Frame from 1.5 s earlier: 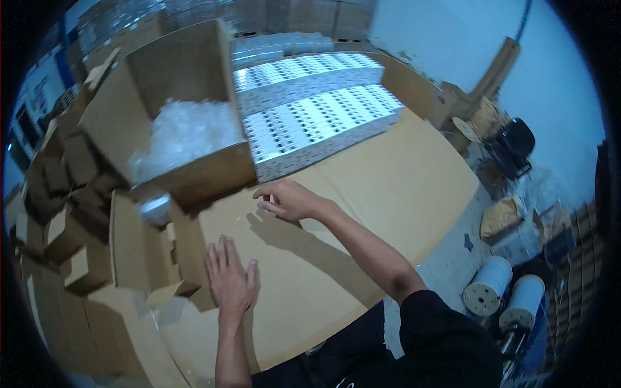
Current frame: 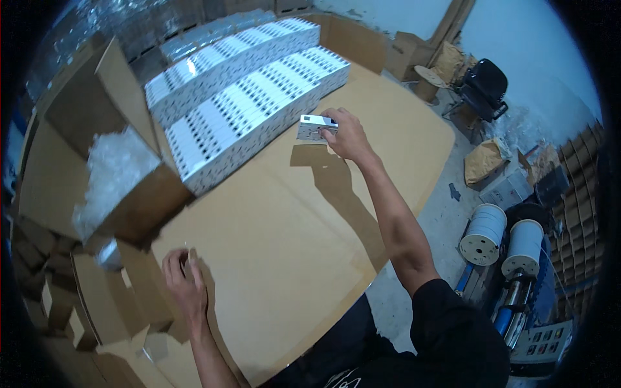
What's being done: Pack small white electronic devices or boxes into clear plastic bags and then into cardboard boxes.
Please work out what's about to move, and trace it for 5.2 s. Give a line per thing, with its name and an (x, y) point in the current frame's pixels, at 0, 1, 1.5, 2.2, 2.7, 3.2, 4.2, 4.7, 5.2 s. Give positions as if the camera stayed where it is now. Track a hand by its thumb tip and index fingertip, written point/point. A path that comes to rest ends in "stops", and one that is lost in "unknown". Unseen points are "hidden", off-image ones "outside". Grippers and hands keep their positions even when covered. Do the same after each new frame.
small white square device with logo: (316, 129) (189, 229) (194, 236) (194, 243) stops
clear plastic bag: hidden hidden hidden hidden (119, 144) (101, 195) (198, 274) (189, 272) (208, 278)
left hand: (190, 263)/(183, 253) (177, 254)/(166, 242) (186, 260)/(168, 246) (122, 149)/(111, 132) (119, 147)/(115, 140) (109, 185)/(101, 184) (192, 270)/(184, 264) (169, 268)/(169, 269) (175, 269)/(159, 260)
right hand: (322, 132)/(322, 121) (201, 236)/(199, 228) (209, 240)/(198, 217) (228, 232)/(206, 204) (223, 234)/(204, 209) (209, 225)/(200, 201) (201, 270)/(194, 252) (192, 258)/(185, 236) (197, 260)/(192, 241)

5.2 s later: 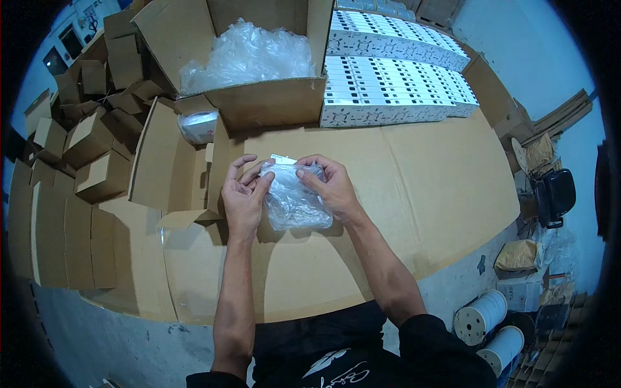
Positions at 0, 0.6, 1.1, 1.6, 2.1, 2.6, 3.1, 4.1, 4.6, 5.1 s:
small white square device with logo: (289, 166) (289, 166) (289, 166) (289, 166) (289, 166) (289, 166) (290, 162) (292, 154) (313, 124) (305, 128)
clear plastic bag: (293, 198) (293, 190) (292, 159) (289, 187) (287, 195) (287, 197) (284, 194) (274, 177) (279, 184) (278, 185)
left hand: (268, 172)/(253, 156) (262, 168)/(259, 163) (249, 171)/(248, 167) (283, 179)/(281, 176) (270, 176)/(260, 171) (292, 198)/(274, 170) (296, 202)/(276, 170) (283, 199)/(266, 175) stops
right hand: (296, 177)/(299, 159) (319, 162)/(325, 139) (312, 167)/(307, 163) (299, 179)/(296, 178) (306, 167)/(304, 159) (300, 176)/(301, 170) (285, 191)/(265, 170) (297, 177)/(297, 148) (337, 125)/(318, 118) (320, 139)/(322, 128)

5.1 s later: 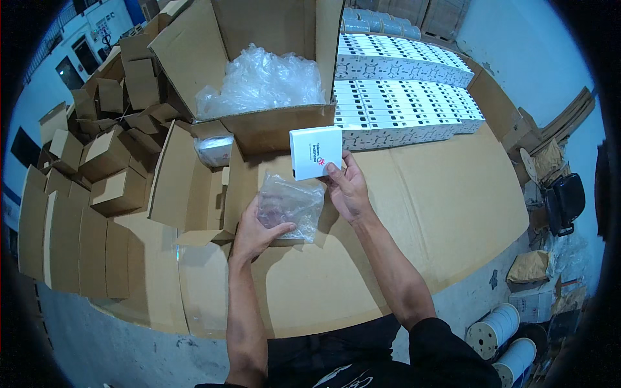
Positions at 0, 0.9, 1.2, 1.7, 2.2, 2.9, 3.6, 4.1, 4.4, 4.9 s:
small white square device with logo: (316, 152) (316, 171) (308, 181) (296, 183) (284, 183) (290, 180) (298, 188) (308, 184) (307, 190) (305, 191)
clear plastic bag: (291, 208) (288, 206) (289, 211) (289, 214) (286, 212) (290, 207) (296, 189) (303, 182) (305, 187) (305, 188)
left hand: (295, 225)/(280, 198) (291, 221)/(276, 194) (292, 222)/(278, 197) (280, 199)/(280, 193) (272, 184)/(265, 176) (259, 182)/(261, 179) (258, 182)/(259, 179) (282, 186)/(278, 178) (286, 189)/(283, 185) (294, 195)/(281, 175)
right hand: (330, 163)/(332, 152) (332, 170)/(330, 163) (326, 175)/(325, 169) (311, 175)/(307, 175) (308, 195)/(304, 192) (315, 182)/(314, 180) (322, 173)/(322, 163) (313, 185)/(315, 166) (324, 176)/(312, 173) (318, 182)/(320, 153)

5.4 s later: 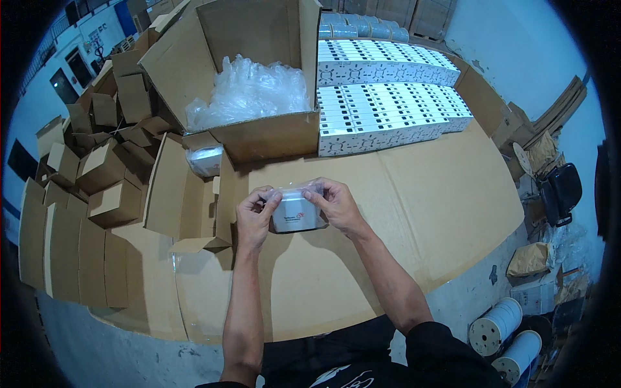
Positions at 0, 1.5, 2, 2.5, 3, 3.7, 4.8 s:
small white square device with logo: (294, 211) (288, 202) (240, 147) (202, 159) (208, 166) stops
clear plastic bag: (294, 206) (288, 202) (241, 146) (202, 158) (207, 165) stops
left hand: (279, 197)/(278, 193) (287, 202)/(282, 192) (301, 277)/(280, 248) (302, 278)/(281, 248) (302, 277)/(281, 248) (299, 251)/(283, 223) (285, 212)/(282, 190)
right hand: (303, 195)/(301, 194) (304, 195)/(298, 185) (267, 146)/(264, 134) (225, 148)/(218, 140) (228, 160)/(224, 153) (259, 173)/(257, 151) (441, 141)/(438, 127)

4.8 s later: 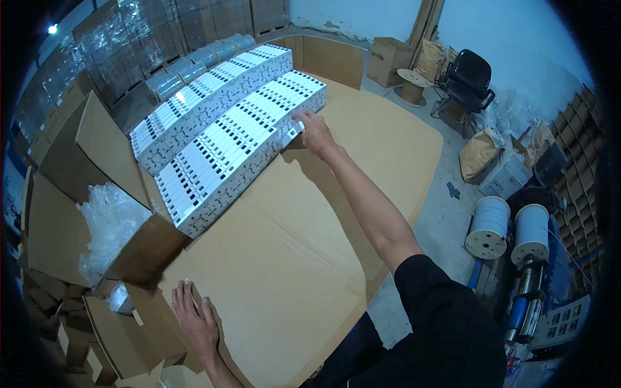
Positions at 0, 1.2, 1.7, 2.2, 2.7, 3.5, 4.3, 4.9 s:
small white square device with logo: (293, 133) (180, 292) (184, 286) (187, 287) (179, 294) stops
clear plastic bag: hidden hidden hidden hidden hidden (76, 192) (207, 317) (214, 319)
left hand: (204, 301)/(190, 284) (179, 294)/(179, 287) (193, 295)/(178, 283) (195, 296)/(180, 284) (131, 260)/(123, 256) (72, 207)/(69, 206) (192, 310)/(194, 308) (195, 315)/(191, 315)
right hand: (308, 131)/(297, 120) (204, 280)/(190, 274) (210, 273)/(205, 258) (216, 281)/(202, 259) (230, 273)/(215, 261) (224, 269)/(212, 257) (205, 303)/(210, 298) (211, 300)/(213, 296)

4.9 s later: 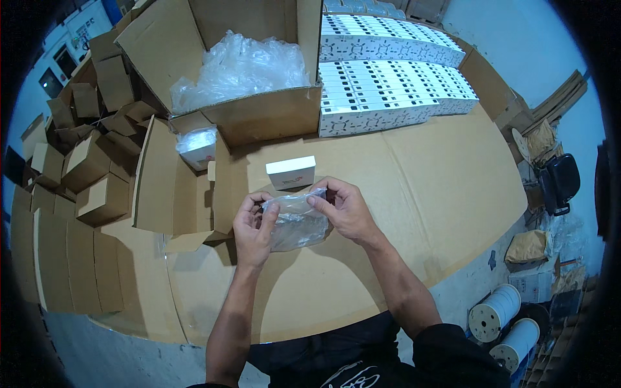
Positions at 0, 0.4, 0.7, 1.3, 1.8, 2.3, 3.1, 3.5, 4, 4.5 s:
clear plastic bag: (295, 220) (295, 218) (286, 215) (303, 221) (296, 223) (296, 214) (296, 218) (298, 216) (297, 220) (294, 206)
left hand: (278, 205)/(271, 203) (266, 204)/(260, 207) (252, 203)/(252, 204) (291, 234)/(303, 220) (277, 203)/(285, 207) (303, 224)/(294, 213) (303, 225)/(295, 214) (299, 222)/(290, 207) (309, 237)/(296, 208) (303, 231)/(290, 207)
right hand: (309, 200)/(311, 198) (308, 200)/(308, 196) (302, 209)/(304, 209) (313, 212)/(315, 213) (307, 199)/(307, 203) (329, 181)/(326, 180) (317, 202)/(318, 193) (307, 217)/(307, 202) (301, 216)/(289, 208) (315, 173)/(306, 148)

